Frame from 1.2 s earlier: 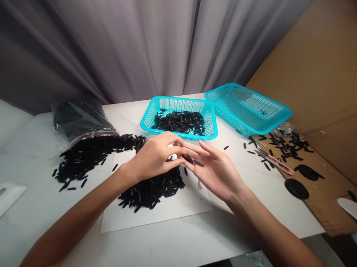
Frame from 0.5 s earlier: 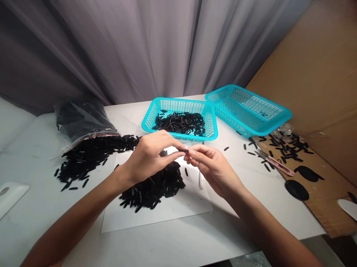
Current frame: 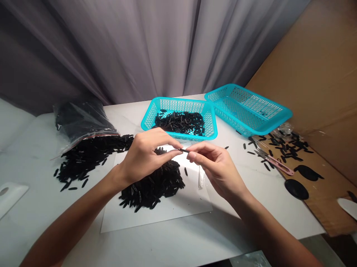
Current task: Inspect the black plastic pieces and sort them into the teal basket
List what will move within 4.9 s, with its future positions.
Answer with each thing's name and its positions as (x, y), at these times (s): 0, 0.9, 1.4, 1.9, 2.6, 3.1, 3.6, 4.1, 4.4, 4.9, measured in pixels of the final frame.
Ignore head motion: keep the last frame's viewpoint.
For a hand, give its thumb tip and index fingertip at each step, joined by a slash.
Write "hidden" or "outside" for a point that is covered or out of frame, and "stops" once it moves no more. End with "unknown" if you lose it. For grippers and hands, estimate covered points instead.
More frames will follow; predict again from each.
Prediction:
small black plastic piece: hidden (191, 160) (191, 152) (186, 149) stops
left hand: (182, 151)/(183, 149) (182, 142)/(183, 122) (187, 152)/(189, 151) (185, 152)/(188, 148) (182, 147)/(182, 146) (182, 148)/(181, 147) (183, 149)/(183, 148) (184, 151)/(185, 150) (183, 150)/(185, 148) (183, 148)/(182, 148)
right hand: (188, 153)/(188, 152) (204, 134)/(185, 139) (193, 145)/(186, 147) (189, 148)/(188, 152) (190, 147)/(190, 153) (190, 147)/(187, 149) (190, 147)/(184, 150) (190, 148)/(190, 156) (190, 148)/(186, 152) (191, 147)/(190, 154)

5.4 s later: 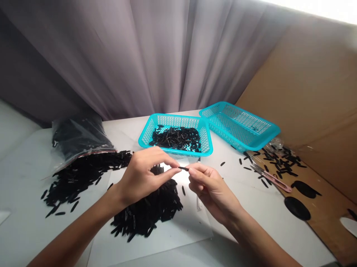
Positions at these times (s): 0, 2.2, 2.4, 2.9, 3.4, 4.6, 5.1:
small black plastic piece: hidden (176, 163) (177, 165) (180, 170) (182, 171) (182, 171) hidden
left hand: (179, 167)/(178, 169) (169, 163)/(178, 154) (174, 167)/(179, 163) (177, 171)/(181, 170) (179, 173)/(180, 171) (175, 171)/(176, 176) (171, 168)/(172, 149)
right hand: (188, 168)/(189, 176) (179, 165)/(176, 163) (179, 167)/(176, 166) (185, 173)/(182, 172) (187, 174)/(186, 172) (183, 173)/(186, 173) (186, 144)/(189, 138)

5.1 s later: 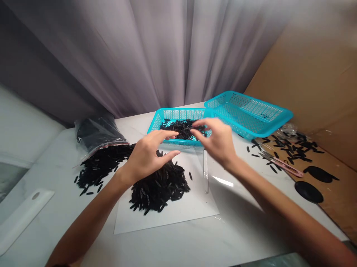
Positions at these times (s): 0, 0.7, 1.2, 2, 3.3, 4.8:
pile of black plastic pieces: (160, 185) (152, 185) (146, 183) (153, 180) (166, 174) (166, 174)
left hand: (177, 153)/(177, 136) (160, 204)/(157, 161) (159, 204)/(150, 158) (158, 171)/(157, 154) (171, 157)/(171, 156) (181, 134)/(180, 119)
right hand: (190, 132)/(192, 127) (157, 209)/(155, 162) (153, 193)/(151, 167) (163, 172)/(162, 163) (178, 153)/(179, 152) (181, 148)/(181, 147)

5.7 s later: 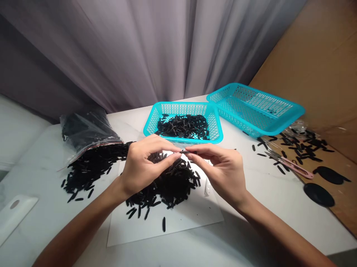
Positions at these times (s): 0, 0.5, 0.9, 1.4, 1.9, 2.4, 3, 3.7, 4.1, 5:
pile of black plastic pieces: (166, 184) (166, 184) (166, 184) (166, 184) (166, 184) (166, 184) (166, 184) (167, 185) (163, 185) (162, 194)
left hand: (180, 154)/(180, 153) (180, 155)/(179, 154) (179, 152)/(179, 154) (170, 132)/(171, 131) (187, 155)/(189, 152) (182, 153)/(181, 150) (182, 153)/(180, 153) (183, 179)/(183, 161) (175, 160)/(180, 158) (181, 166)/(194, 159)
right hand: (188, 155)/(186, 151) (188, 155)/(184, 152) (188, 155)/(183, 151) (187, 151)/(186, 146) (185, 158)/(192, 149) (187, 157)/(190, 154) (188, 156)/(188, 154) (191, 146)/(192, 136) (175, 168)/(172, 156) (181, 154)/(180, 157)

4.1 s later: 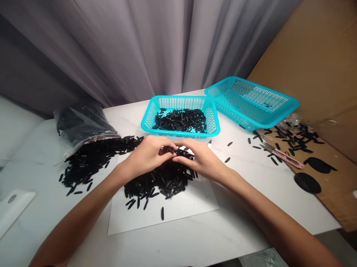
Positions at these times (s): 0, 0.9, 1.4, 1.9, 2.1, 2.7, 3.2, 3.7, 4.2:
handful of black plastic pieces: hidden (184, 158) (185, 161) (186, 164) (188, 162) (194, 151) (198, 150) stops
small black plastic piece: hidden hidden hidden hidden (177, 151) (179, 150) (180, 146) (179, 145) (179, 142)
left hand: (172, 153)/(177, 151) (178, 158)/(191, 151) (182, 166)/(186, 153) (181, 151)/(182, 152) (175, 151)/(179, 150) (177, 151)/(175, 150) (178, 149)/(177, 147) (174, 143)/(174, 149) (171, 136)/(173, 140)
right hand: (172, 160)/(170, 149) (179, 147)/(177, 150) (170, 156)/(170, 170) (175, 156)/(177, 160) (176, 154)/(175, 152) (181, 146)/(179, 149) (183, 143)/(182, 149) (183, 143)/(183, 148) (183, 142)/(183, 142)

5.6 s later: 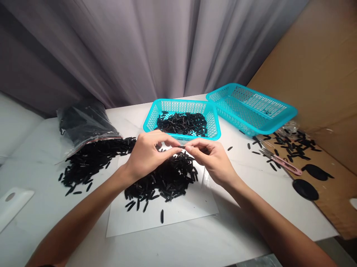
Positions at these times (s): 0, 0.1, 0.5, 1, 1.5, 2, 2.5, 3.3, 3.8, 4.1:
handful of black plastic pieces: (205, 151) (206, 150) (209, 151) (212, 153) (211, 154) hidden hidden (213, 156) stops
small black plastic piece: (182, 147) (183, 147) (183, 147) (186, 148) (187, 149) (185, 153) (189, 154) (186, 151) stops
left hand: (182, 148)/(180, 147) (182, 148)/(180, 146) (180, 149)/(179, 148) (185, 149)/(184, 152) (185, 150)/(183, 155) (187, 151)/(179, 160) (189, 154)/(185, 161) (168, 131)/(175, 141) (169, 135)/(175, 148) (184, 152)/(184, 148)
right hand: (186, 146)/(185, 151) (186, 147)/(185, 150) (187, 148)/(186, 149) (189, 149)/(189, 148) (190, 149)/(190, 152) (188, 153)/(189, 160) (192, 151)/(194, 160) (191, 151)/(190, 153) stops

